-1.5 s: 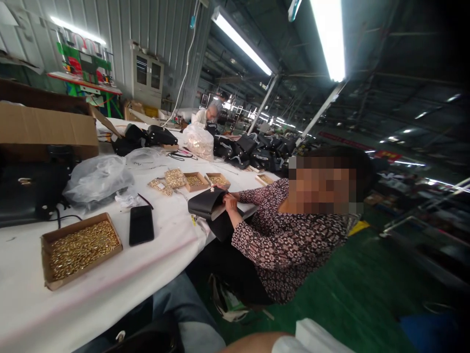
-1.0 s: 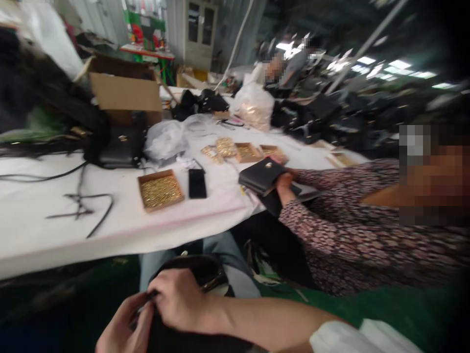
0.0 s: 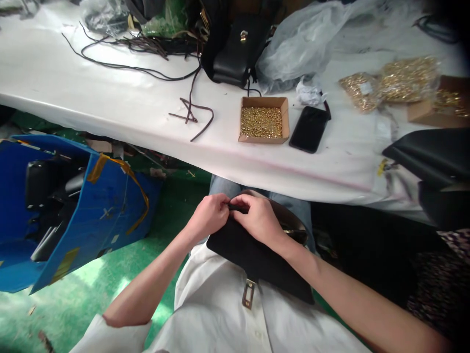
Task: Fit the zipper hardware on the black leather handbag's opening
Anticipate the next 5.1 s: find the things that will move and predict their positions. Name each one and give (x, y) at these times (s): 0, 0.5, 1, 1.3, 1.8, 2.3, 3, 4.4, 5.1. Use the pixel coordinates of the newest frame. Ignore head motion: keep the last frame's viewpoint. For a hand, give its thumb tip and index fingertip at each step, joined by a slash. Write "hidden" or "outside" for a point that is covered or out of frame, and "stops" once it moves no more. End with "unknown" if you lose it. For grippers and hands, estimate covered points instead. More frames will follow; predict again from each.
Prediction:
black leather handbag with gold clasp: (257, 253) (257, 248) (256, 245) (257, 248) (255, 247) (255, 246) (252, 248) (252, 242) (253, 248)
left hand: (224, 208)/(232, 211) (225, 208)/(231, 211) (226, 209)/(226, 215) (224, 210)/(228, 212) (223, 212)/(222, 213) (223, 211)/(224, 212) (222, 213)/(231, 206) (223, 212)/(227, 215) (220, 212)/(226, 218)
right hand: (234, 211)/(231, 205) (233, 209)/(229, 205) (231, 209)/(229, 203) (234, 210)/(229, 205) (232, 213)/(228, 203) (232, 212)/(229, 202) (232, 215)/(244, 211) (230, 213)/(240, 223) (232, 213)/(233, 220)

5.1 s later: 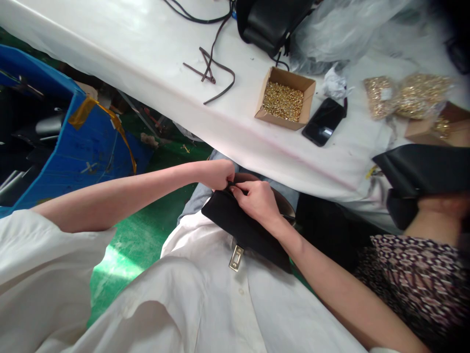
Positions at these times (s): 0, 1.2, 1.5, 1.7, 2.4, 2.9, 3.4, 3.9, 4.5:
black leather handbag with gold clasp: (248, 221) (246, 221) (246, 221) (247, 221) (248, 220) (247, 223) (251, 214) (260, 213) (259, 223)
left hand: (222, 184)/(227, 191) (224, 186)/(227, 190) (225, 185)/(228, 189) (225, 185)/(228, 189) (226, 184)/(225, 189) (228, 187)/(227, 190) (229, 184)/(230, 189) (234, 191)/(233, 194) (234, 188)/(230, 188)
right hand: (233, 187)/(233, 194) (236, 188)/(233, 183) (235, 187)/(233, 183) (234, 188)/(234, 185) (235, 186)/(232, 183) (235, 187)/(232, 187) (268, 201)/(264, 201) (249, 194)/(248, 190) (244, 190)/(244, 193)

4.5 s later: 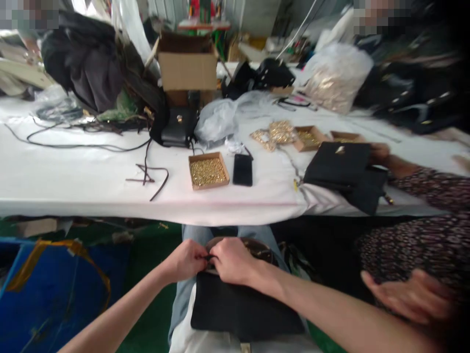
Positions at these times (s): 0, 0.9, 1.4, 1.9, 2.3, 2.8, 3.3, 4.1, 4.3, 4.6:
black leather handbag with gold clasp: (242, 292) (245, 259) (243, 256) (243, 270) (243, 282) (243, 279) (242, 274) (240, 293) (239, 292) (235, 290)
left hand: (204, 264)/(200, 267) (206, 269)/(201, 268) (213, 267)/(209, 267) unknown
right hand: (213, 261)/(217, 262) (218, 203)/(215, 206) (214, 173)/(217, 175) (217, 166)/(214, 169) (260, 183)/(256, 182) (268, 190)/(266, 189) (269, 189)/(268, 191) (216, 260)/(218, 266) (214, 258)/(216, 262) (216, 260)/(214, 262)

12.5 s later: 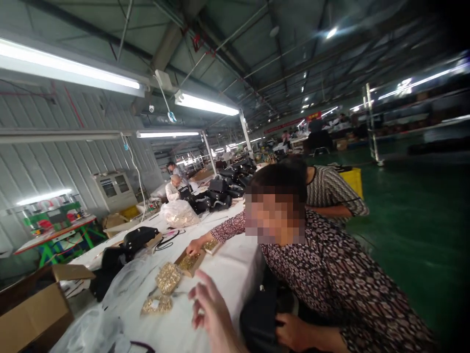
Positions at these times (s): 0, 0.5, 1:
right hand: (203, 280)/(203, 266) (250, 325)/(249, 319) unknown

